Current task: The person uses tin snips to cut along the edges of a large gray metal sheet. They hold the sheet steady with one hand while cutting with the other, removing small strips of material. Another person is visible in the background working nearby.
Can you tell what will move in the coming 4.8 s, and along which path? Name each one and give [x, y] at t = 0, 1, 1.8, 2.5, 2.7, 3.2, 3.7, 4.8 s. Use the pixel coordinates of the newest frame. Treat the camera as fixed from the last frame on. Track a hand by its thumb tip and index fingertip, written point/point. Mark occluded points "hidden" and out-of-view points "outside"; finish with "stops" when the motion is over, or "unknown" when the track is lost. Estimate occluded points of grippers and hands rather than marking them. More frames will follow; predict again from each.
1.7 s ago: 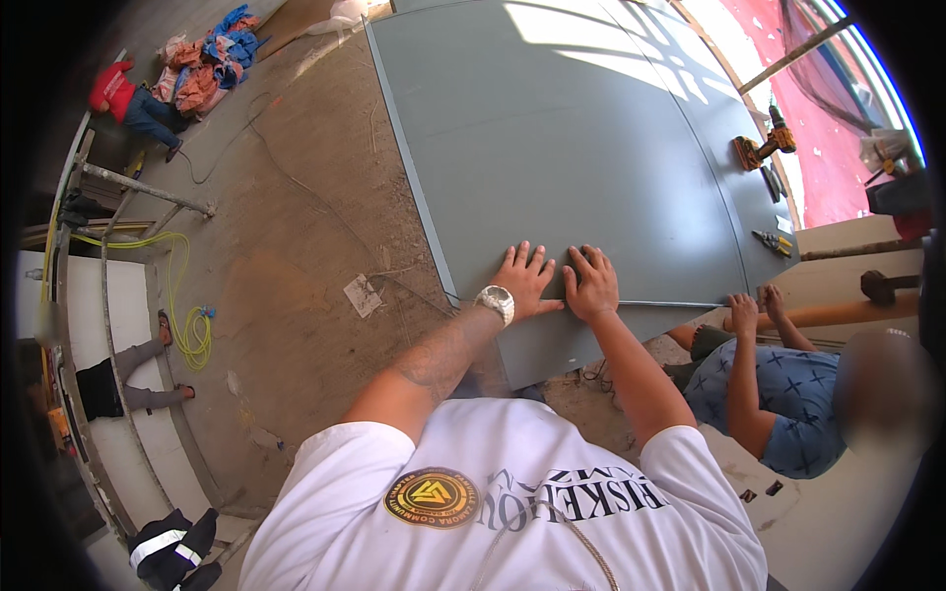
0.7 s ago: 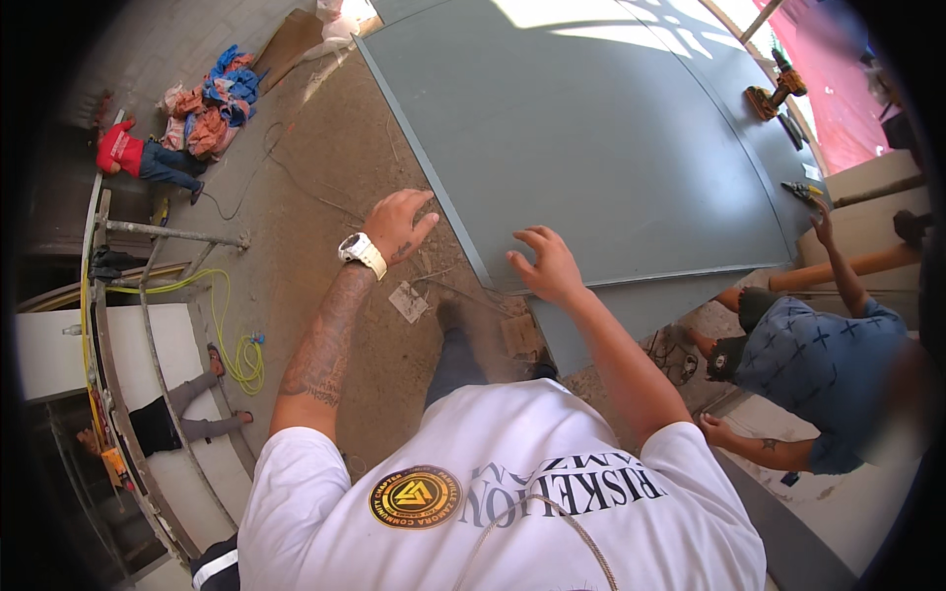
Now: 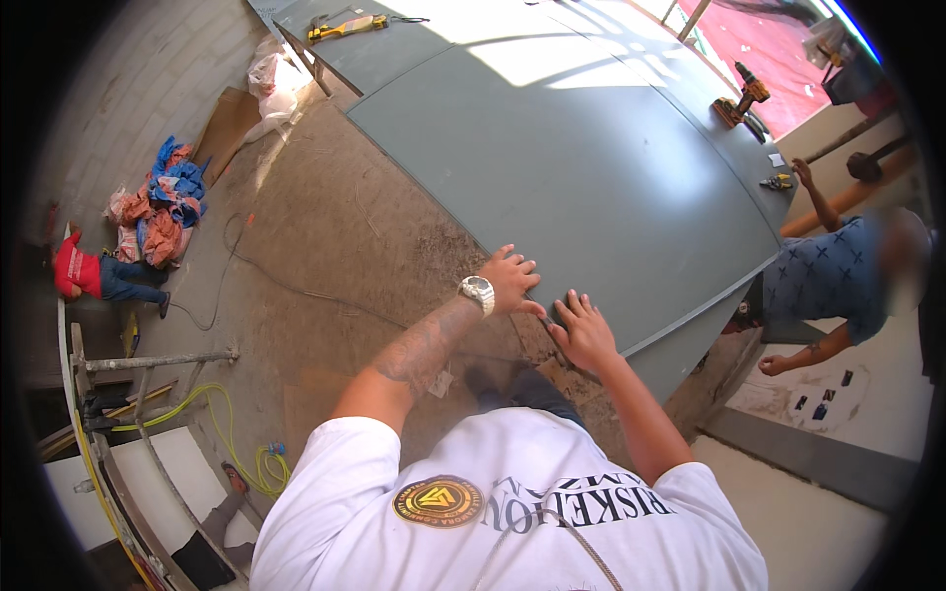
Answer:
yellow and black tin snips: [778, 183] [778, 183] [778, 183] [778, 183] [778, 183] [773, 172] [639, 189] [325, 274]
left hand: [542, 318]/[533, 277] [460, 196]/[468, 162] [519, 183]/[509, 125] [502, 190]/[495, 130] [493, 196]/[486, 134] [505, 193]/[495, 134] [522, 181]/[514, 127] [300, 240]/[330, 246]
right hand: [552, 329]/[560, 302] [609, 259]/[630, 255] [727, 194]/[739, 203] [759, 186]/[763, 200] [754, 184]/[759, 199] [784, 176]/[787, 187] [692, 180]/[682, 183] [301, 255]/[327, 262]

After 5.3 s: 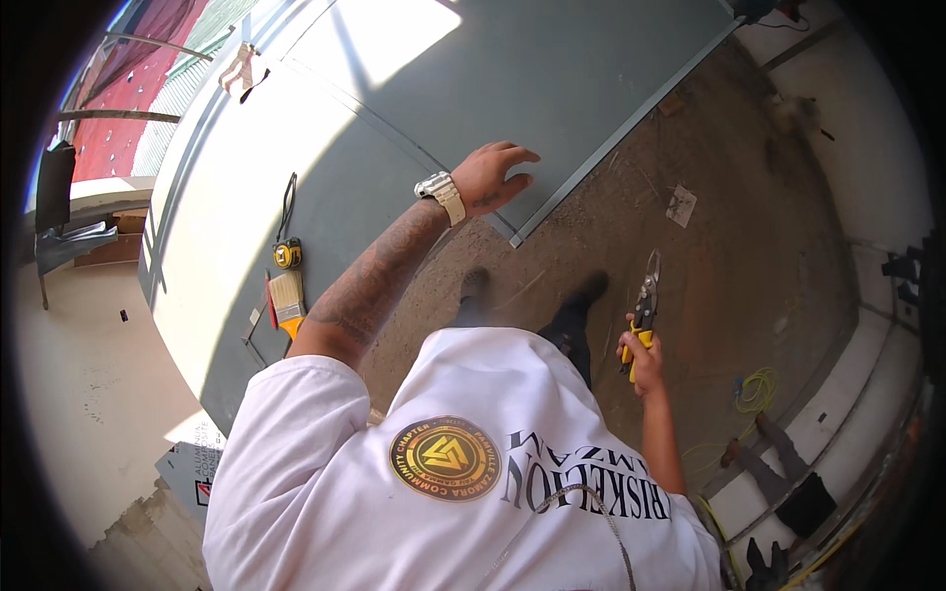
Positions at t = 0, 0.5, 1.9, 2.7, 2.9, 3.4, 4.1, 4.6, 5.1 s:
yellow and black tin snips: [643, 315] [621, 382] [499, 311] [517, 313] [518, 310] [511, 304] stops
left hand: [532, 183]/[538, 159] [537, 225]/[566, 186] unknown
right hand: [632, 333]/[629, 318] [633, 408]/[620, 366] [484, 323]/[492, 329] [500, 340]/[519, 329] [500, 340]/[521, 327] [495, 333]/[509, 325] stops

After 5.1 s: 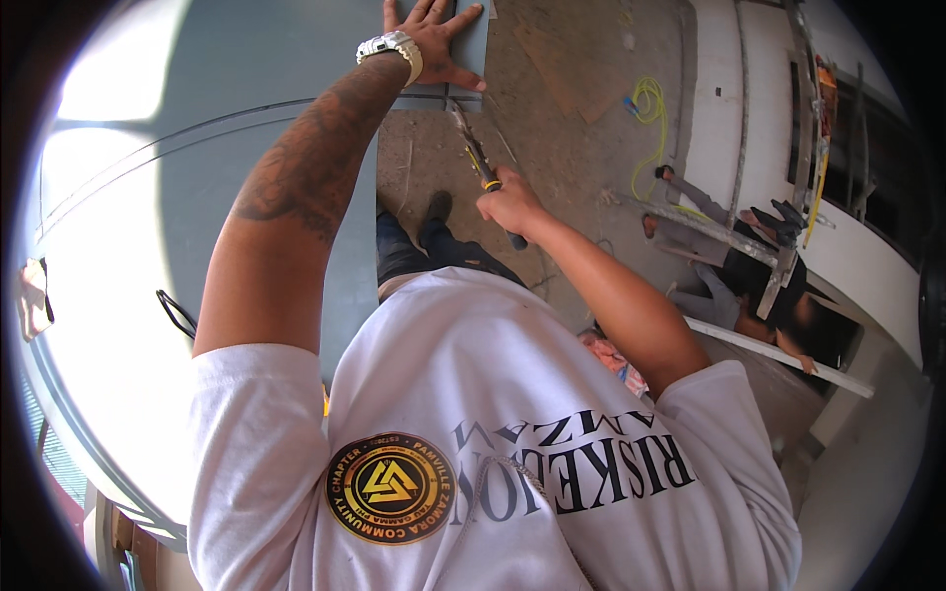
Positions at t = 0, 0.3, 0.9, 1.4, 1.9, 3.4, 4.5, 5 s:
yellow and black tin snips: [482, 167] [482, 168] [486, 164] [486, 168] [445, 188] [403, 166] [397, 159] [392, 157]
right hand: [485, 210]/[491, 191] [485, 207]/[492, 190] [492, 201]/[497, 191] [491, 212]/[496, 199] [434, 232]/[427, 212] [377, 180]/[380, 181] [365, 185]/[371, 188] [356, 181]/[360, 183]

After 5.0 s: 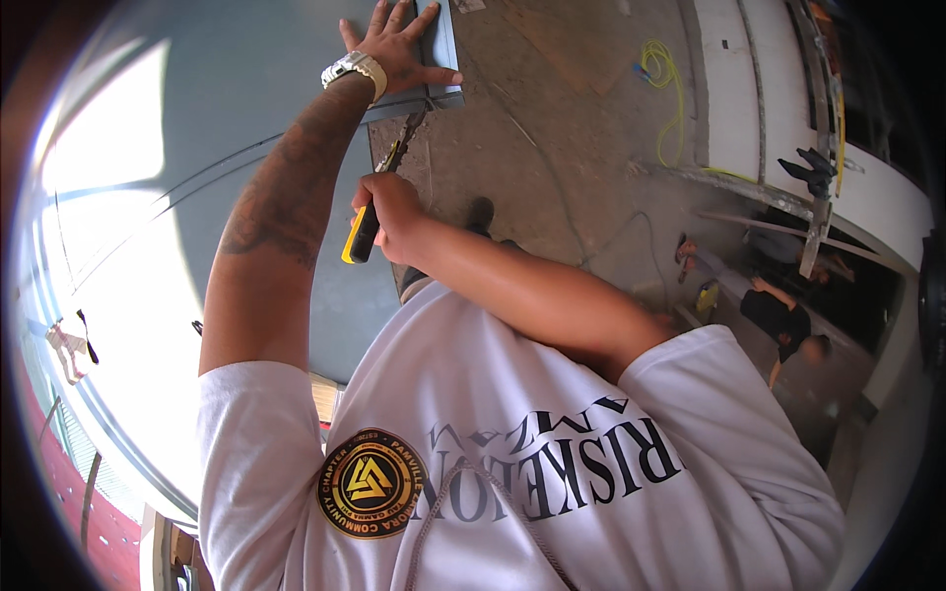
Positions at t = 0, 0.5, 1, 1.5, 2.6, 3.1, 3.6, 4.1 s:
yellow and black tin snips: [386, 167] [392, 162] [392, 166] [432, 174] [612, 124] [587, 92] [542, 123] [447, 188]
right hand: [356, 196]/[360, 197] [366, 186]/[373, 189] [363, 195]/[368, 196] [418, 198]/[416, 198] [611, 134]/[601, 127] [598, 112]/[582, 102] [576, 145]/[540, 134] [460, 221]/[438, 203]

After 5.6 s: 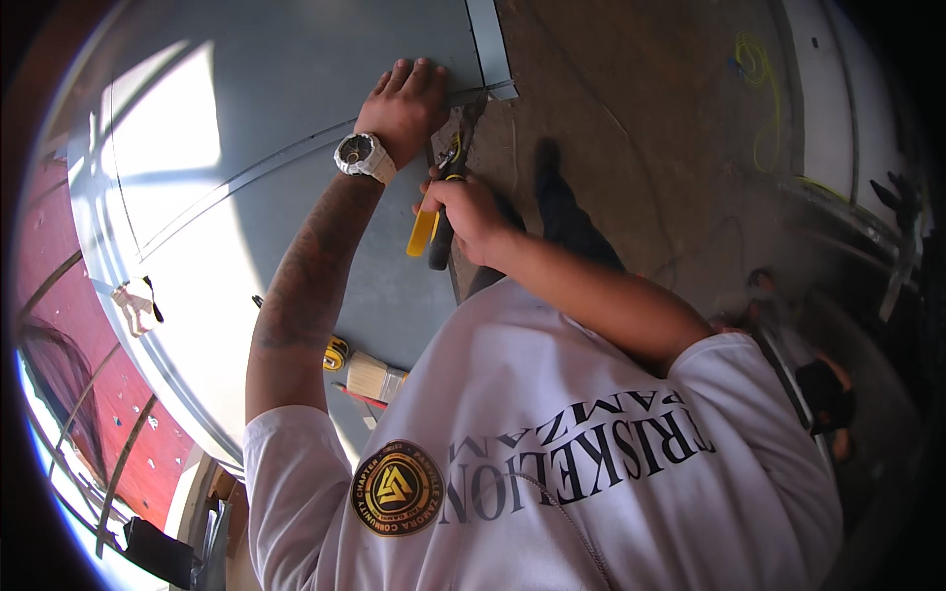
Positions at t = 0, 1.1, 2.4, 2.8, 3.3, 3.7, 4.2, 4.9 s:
yellow and black tin snips: [448, 170] [453, 166] [672, 177] [677, 171] [658, 156] [657, 161] [610, 92] [511, 33]
left hand: [437, 110]/[441, 68] [437, 114]/[442, 68] [492, 97]/[498, 95] [496, 113]/[499, 110] [522, 116]/[480, 87] [496, 99]/[465, 67] [489, 90]/[464, 68] [477, 99]/[466, 62]
right hand: [426, 199]/[427, 181] [430, 199]/[438, 181] [663, 194]/[661, 182] [669, 189]/[667, 178] [654, 180]/[649, 164] [653, 187]/[647, 170] [590, 121]/[596, 99] [491, 71]/[507, 37]

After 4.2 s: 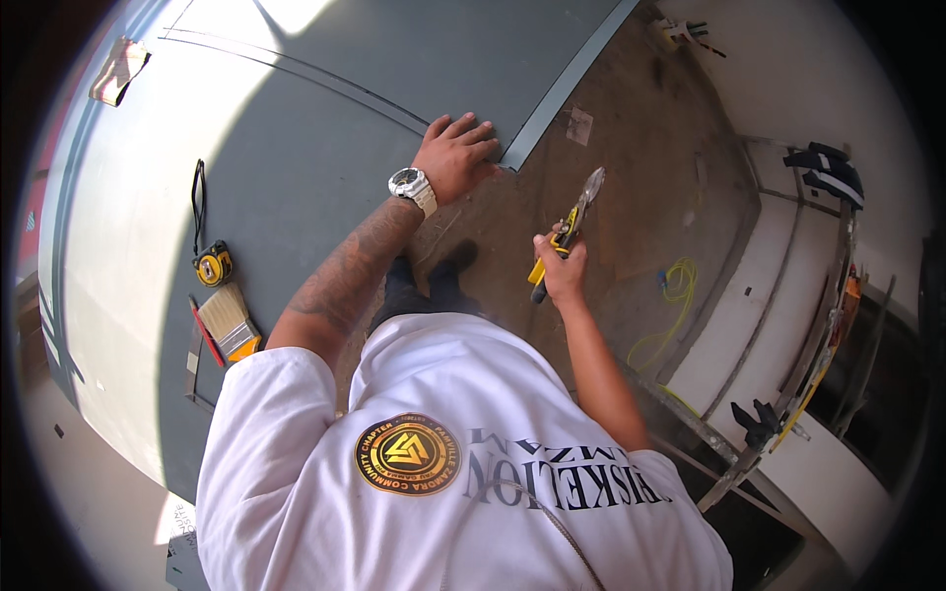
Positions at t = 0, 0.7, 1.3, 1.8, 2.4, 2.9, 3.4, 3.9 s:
yellow and black tin snips: [566, 233] [545, 149] [551, 152] [548, 153] [545, 154] [541, 170] [544, 218] [490, 267]
left hand: [495, 171]/[494, 144] [480, 171]/[498, 142] [487, 170]/[494, 146] [487, 170]/[489, 153] [482, 168]/[492, 147] [474, 163]/[485, 152] [470, 172]/[493, 150] [461, 143]/[501, 115]
right hand: [537, 243]/[552, 231] [510, 160]/[539, 149] [512, 163]/[542, 147] [511, 165]/[541, 149] [513, 165]/[538, 149] [511, 186]/[539, 160] [511, 242]/[533, 218] [467, 296]/[478, 274]

